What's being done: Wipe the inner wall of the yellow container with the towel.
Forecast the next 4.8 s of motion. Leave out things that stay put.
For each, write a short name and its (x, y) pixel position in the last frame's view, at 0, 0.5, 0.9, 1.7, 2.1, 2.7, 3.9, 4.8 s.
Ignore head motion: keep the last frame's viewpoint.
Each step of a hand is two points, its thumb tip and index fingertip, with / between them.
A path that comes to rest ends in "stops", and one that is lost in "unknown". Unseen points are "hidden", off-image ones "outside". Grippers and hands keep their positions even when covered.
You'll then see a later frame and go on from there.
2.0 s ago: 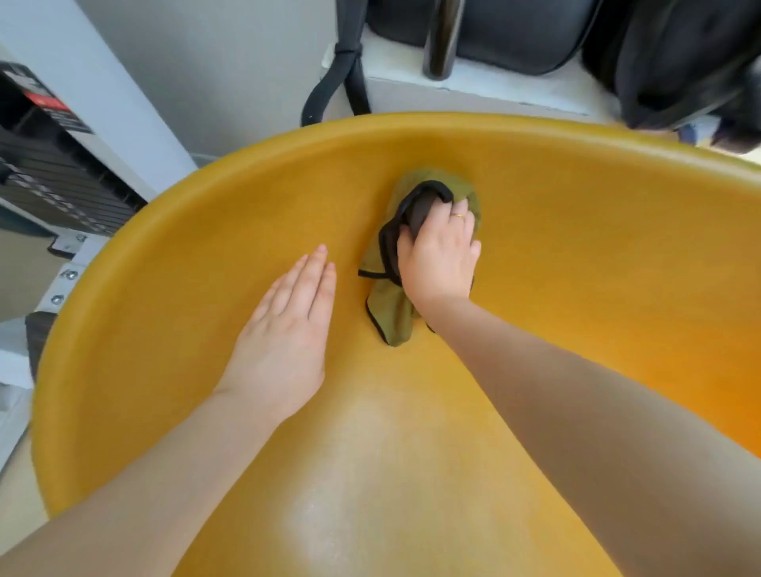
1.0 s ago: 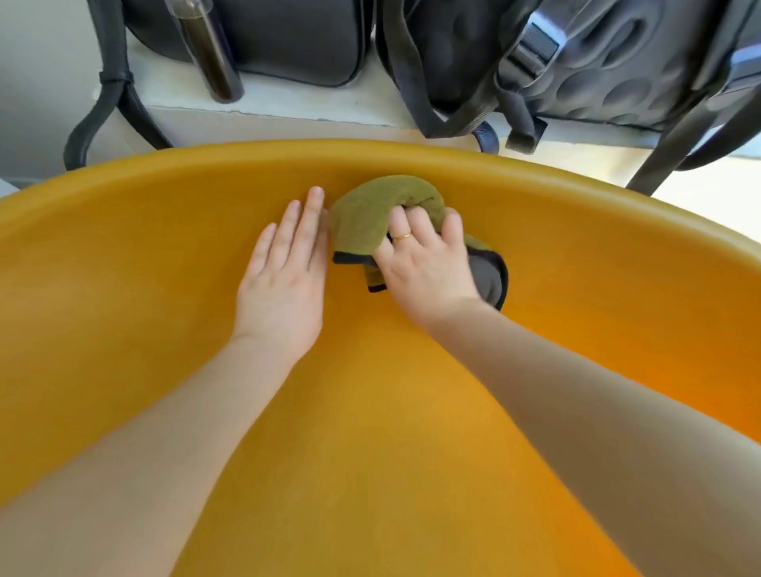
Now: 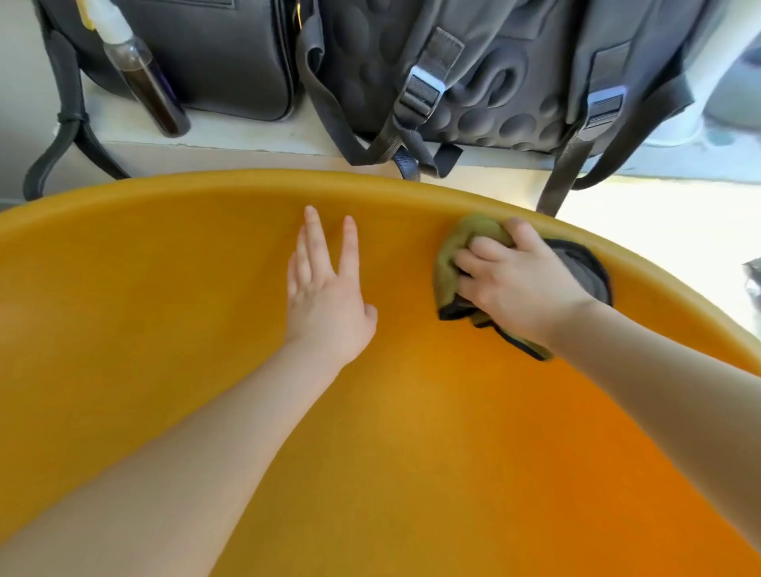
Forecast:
olive green towel with black trim: (517, 276) (572, 285) (701, 411) (712, 499) (648, 484) (443, 251) outside outside
left hand: (369, 295)/(348, 205) (419, 291)/(427, 207) (463, 300)/(459, 217) (486, 384)/(487, 310) (440, 378)/(450, 305) (363, 242)/(397, 176) outside/(113, 459) outside
right hand: (493, 289)/(480, 285) (540, 305)/(525, 289) (647, 391)/(625, 389) (670, 485)/(643, 445) (628, 492)/(582, 453) (436, 267)/(410, 261) (106, 537)/(124, 507) outside

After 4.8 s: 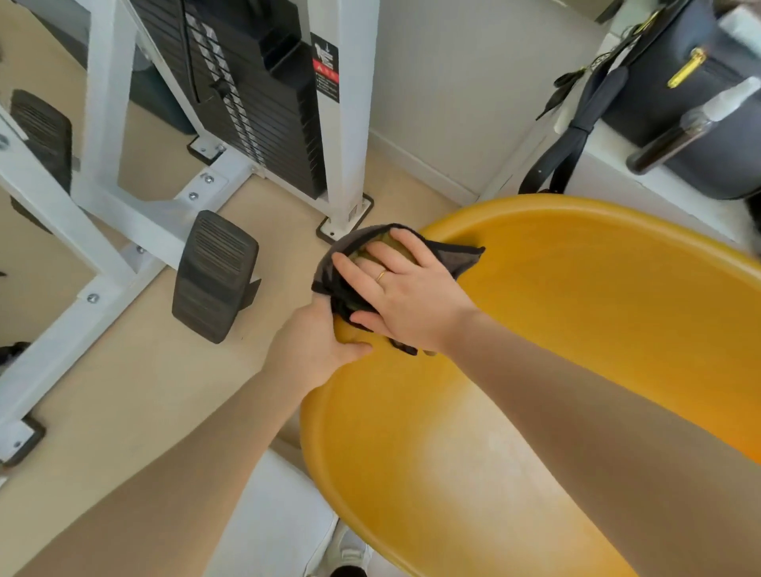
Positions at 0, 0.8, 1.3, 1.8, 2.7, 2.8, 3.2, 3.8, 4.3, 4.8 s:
olive green towel with black trim: (386, 274) (492, 215) (571, 242) (615, 238) (689, 271) (693, 274) outside outside outside outside
left hand: (373, 335)/(345, 296) (370, 309)/(350, 279) (474, 223)/(488, 171) (467, 214)/(480, 177) (631, 223)/(652, 189) (626, 230)/(653, 195) (630, 245)/(669, 192) (717, 282)/(748, 256) (754, 282)/(749, 261) (746, 304)/outside
right hand: (357, 310)/(350, 259) (426, 255)/(413, 210) (583, 233)/(583, 185) (540, 212)/(548, 172) (646, 250)/(666, 213) (651, 246)/(671, 207) outside (746, 305)/outside outside outside

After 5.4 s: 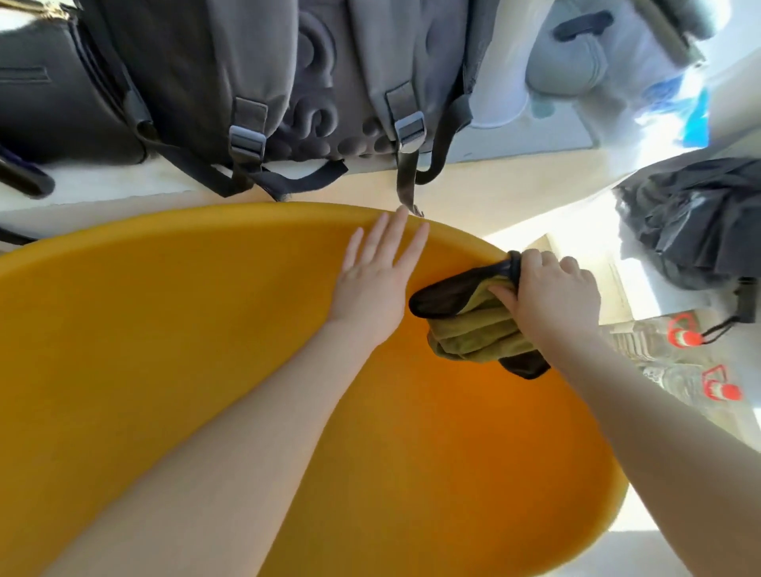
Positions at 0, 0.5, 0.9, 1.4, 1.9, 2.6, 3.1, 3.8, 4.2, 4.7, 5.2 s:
olive green towel with black trim: (485, 315) (483, 307) (539, 374) (525, 340) (562, 405) (573, 415) (548, 500) (535, 491) (476, 529) (458, 558) outside
left hand: (386, 276)/(421, 208) (416, 285)/(444, 213) (441, 280)/(472, 216) (460, 286)/(506, 226) (505, 310)/(555, 251) (550, 350)/(595, 297) (539, 444)/(583, 395) (451, 569)/(434, 516) (444, 572)/(431, 524) (440, 573)/(438, 539) outside/(360, 563)
right hand: (498, 276)/(531, 269) (482, 263)/(496, 250) (570, 336)/(586, 339) (520, 284)/(541, 273) (586, 388)/(600, 374) (583, 376)/(594, 343) (571, 494)/(587, 484) (581, 484)/(605, 477) (499, 534)/(548, 523) outside/(477, 545) (396, 576)/(388, 553)

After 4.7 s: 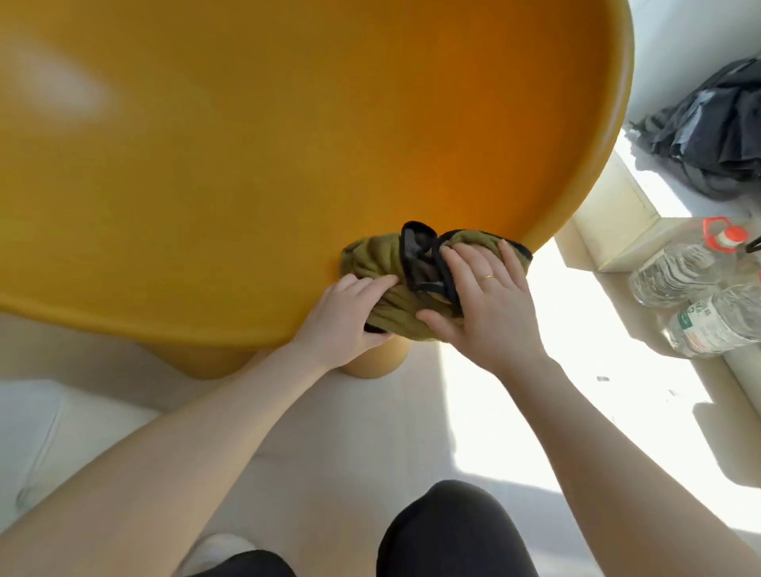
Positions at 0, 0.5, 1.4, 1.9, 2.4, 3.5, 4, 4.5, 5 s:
olive green towel with black trim: (422, 283) (322, 333) (300, 327) (228, 331) (154, 318) outside (47, 158) (94, 158) (116, 155)
left hand: (398, 324)/(399, 269) (295, 348)/(294, 287) (282, 380)/(273, 317) (234, 346)/(230, 278) (117, 357)/(140, 304) outside outside/(29, 187) (24, 218)/(40, 201) (21, 224)/(36, 214)
right hand: (421, 304)/(448, 254) (339, 345)/(334, 309) (298, 358)/(308, 302) (277, 371)/(283, 329) (137, 352)/(163, 278) outside (4, 193)/(25, 162) (62, 190)/(70, 166) (76, 183)/(98, 173)

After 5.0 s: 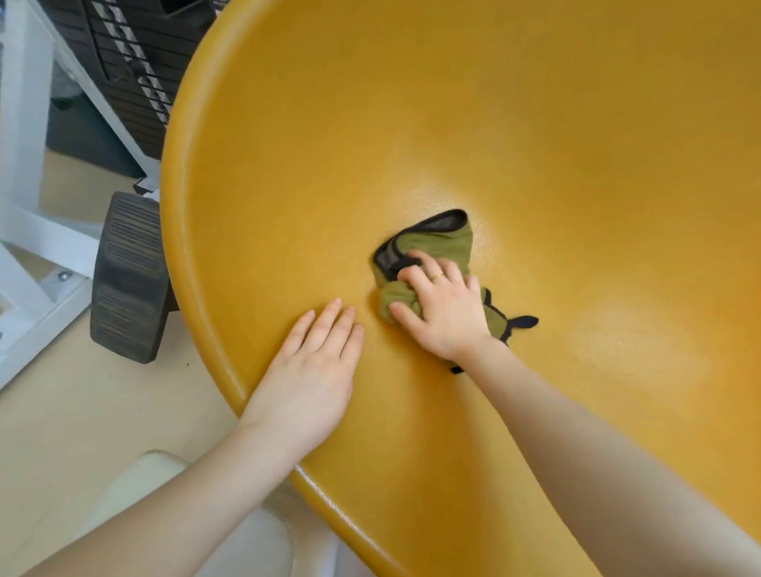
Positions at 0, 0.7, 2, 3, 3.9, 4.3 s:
olive green towel with black trim: (434, 274) (489, 263) (448, 368) (545, 425) (520, 457) (627, 513)
left hand: (342, 364)/(342, 331) (354, 370)/(342, 348) (359, 361)/(370, 327) (468, 481)/(462, 430) (368, 569)/(385, 479) (496, 565)/outside
right hand: (389, 303)/(400, 280) (452, 265)/(456, 236) (411, 379)/(391, 340) (500, 432)/(487, 387) (467, 441)/(467, 395) (566, 473)/(566, 428)

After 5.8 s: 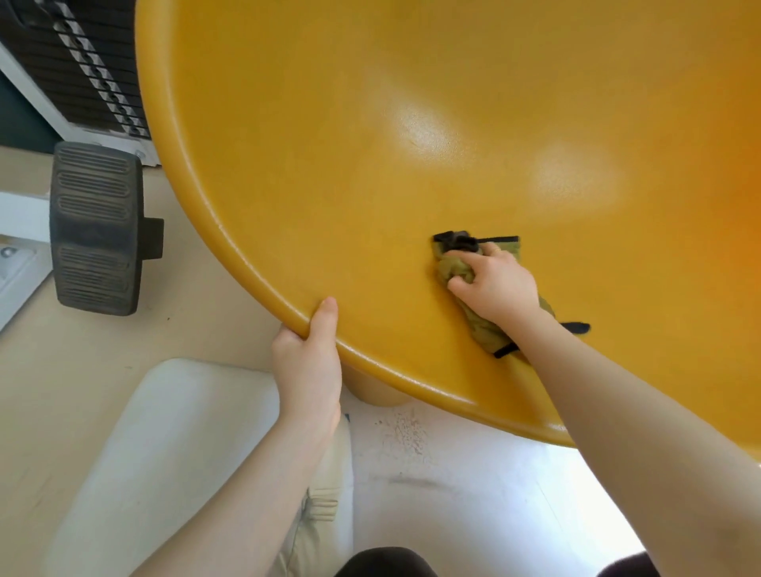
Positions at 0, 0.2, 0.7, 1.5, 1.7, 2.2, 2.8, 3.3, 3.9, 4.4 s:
olive green towel with black trim: (487, 285) (409, 295) (515, 298) (582, 279) (696, 237) (552, 228) outside (675, 156) (578, 136) (633, 86)
left hand: (328, 296)/(325, 287) (327, 294)/(327, 286) (399, 297)/(353, 222) (519, 354)/(494, 249) (521, 352)/(474, 255) (523, 349)/(475, 253) (552, 231)/(545, 155) (549, 234)/(532, 152) stops
right hand: (454, 273)/(447, 250) (364, 277)/(358, 256) (477, 286)/(470, 260) (560, 290)/(529, 266) (666, 238)/(648, 217) (530, 229)/(510, 216) (743, 140)/(741, 104) (647, 151)/(634, 124) (556, 133)/(539, 105) (602, 85)/(614, 41)

